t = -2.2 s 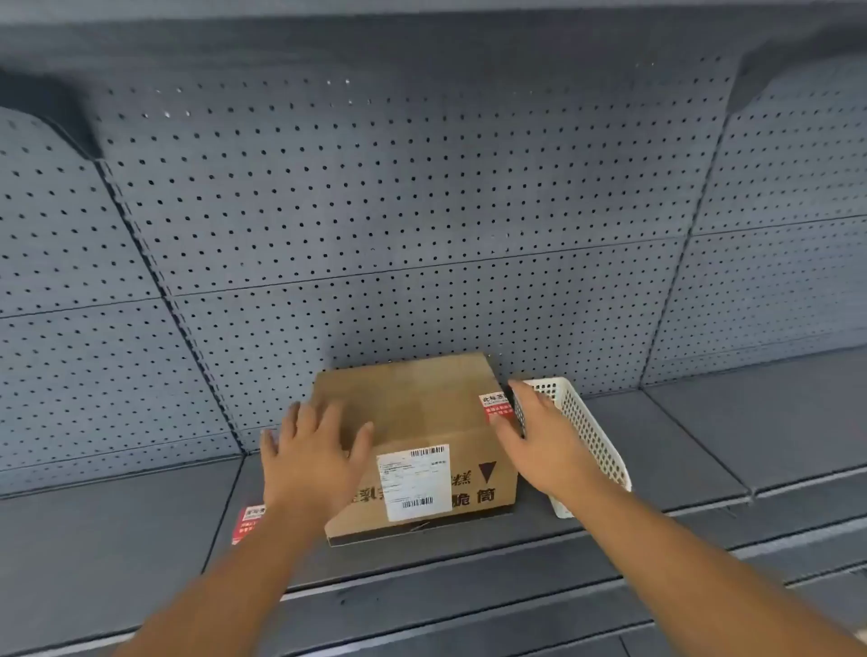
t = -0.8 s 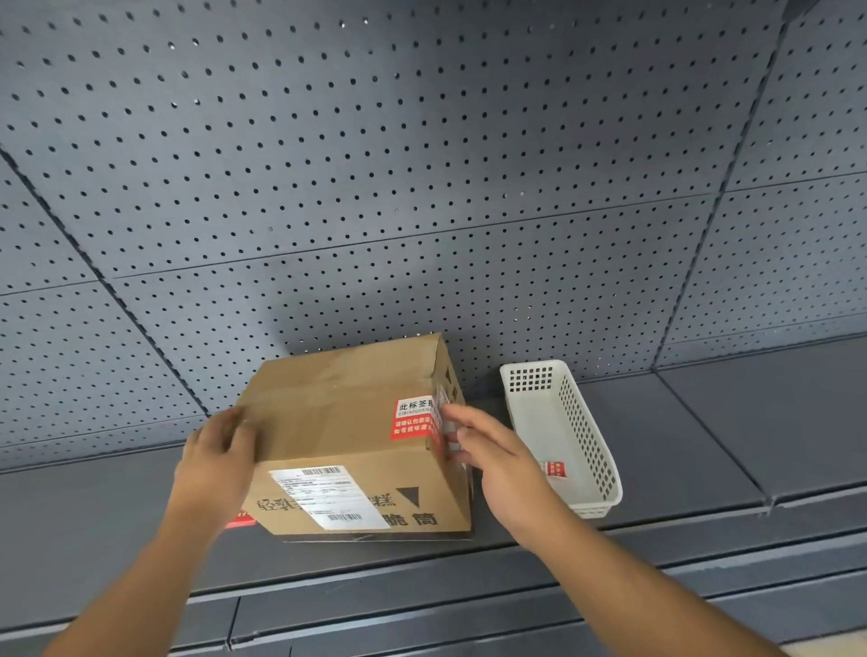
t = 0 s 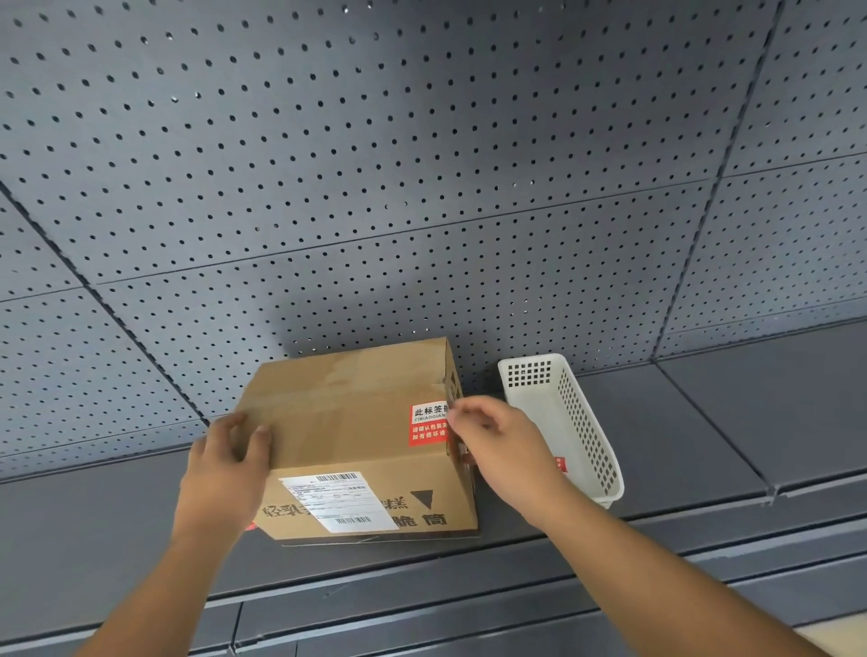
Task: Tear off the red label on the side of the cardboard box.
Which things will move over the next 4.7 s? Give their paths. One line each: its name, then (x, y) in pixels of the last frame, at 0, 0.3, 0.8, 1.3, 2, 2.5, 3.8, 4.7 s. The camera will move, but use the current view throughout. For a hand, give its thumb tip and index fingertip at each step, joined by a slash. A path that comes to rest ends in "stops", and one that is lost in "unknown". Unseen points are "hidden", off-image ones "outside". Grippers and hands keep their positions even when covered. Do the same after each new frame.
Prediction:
red and white label: (431, 423) (448, 423) (442, 423) (431, 436) (434, 419) (434, 423) (465, 411) (494, 420)
left hand: (262, 426)/(246, 413) (285, 428)/(257, 415) stops
right hand: (449, 411)/(444, 404) (437, 436)/(442, 396) (441, 441)/(458, 438) (442, 439)/(452, 446) (443, 422)/(446, 420) (451, 445)/(454, 444) (485, 414)/(468, 413) (516, 428)/(517, 413)

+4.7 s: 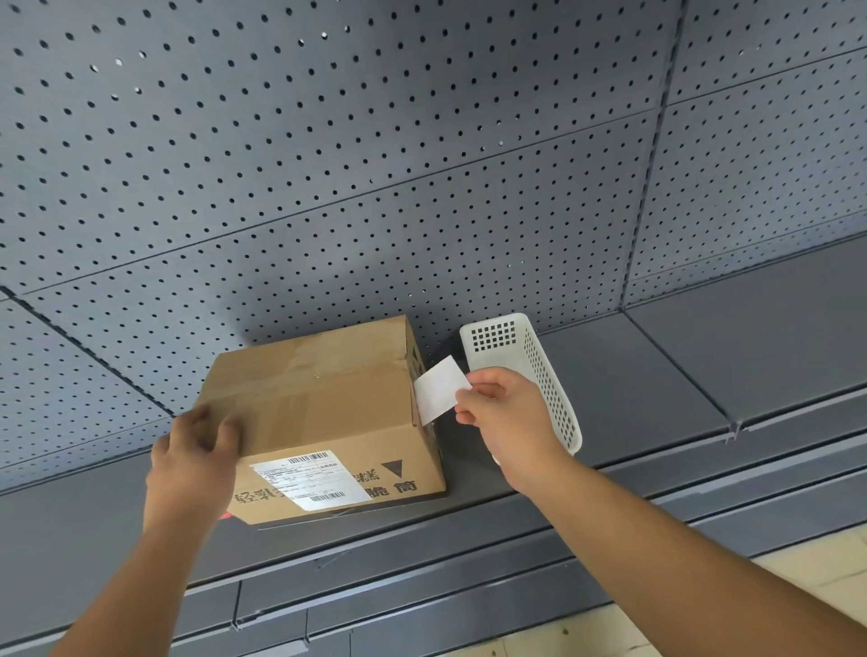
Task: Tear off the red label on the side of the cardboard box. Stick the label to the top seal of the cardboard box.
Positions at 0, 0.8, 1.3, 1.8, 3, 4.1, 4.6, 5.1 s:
red and white label: (440, 389) (463, 396) (460, 355) (348, 331) (296, 343) (304, 381) stops
left hand: (232, 421)/(207, 408) (231, 423)/(206, 410) (230, 424)/(202, 413) (349, 349)/(368, 351) (251, 345)/(263, 363) (267, 376)/(257, 401) (269, 378)/(267, 398) (266, 384)/(270, 382)
right hand: (462, 395)/(463, 379) (491, 405)/(492, 396) (489, 362)/(491, 353) (367, 350)/(361, 347) (317, 325)/(320, 345) (320, 359)/(339, 377) (323, 363)/(338, 377) (319, 364)/(326, 364)

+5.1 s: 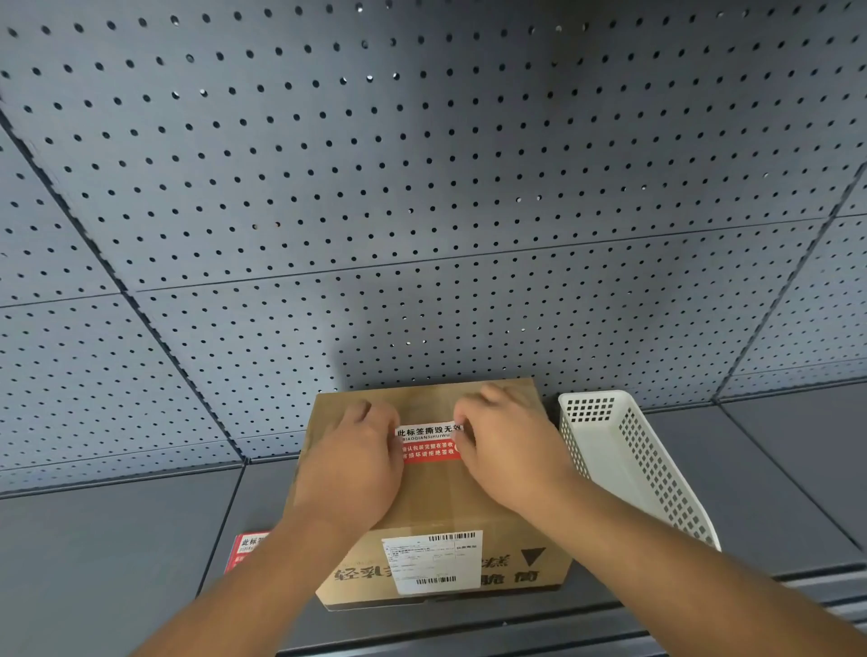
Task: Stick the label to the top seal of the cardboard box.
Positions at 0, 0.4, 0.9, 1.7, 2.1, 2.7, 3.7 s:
left hand: (394, 438)/(396, 436) (417, 448)/(425, 414) (406, 466)/(405, 436) (424, 505)/(398, 461) (422, 500)/(414, 420) (419, 505)/(399, 458) (416, 504)/(391, 473)
right hand: (456, 426)/(462, 426) (450, 436)/(433, 418) (452, 448)/(441, 424) (466, 473)/(458, 440) (455, 465)/(446, 421) (466, 471)/(460, 453) (475, 473)/(470, 461)

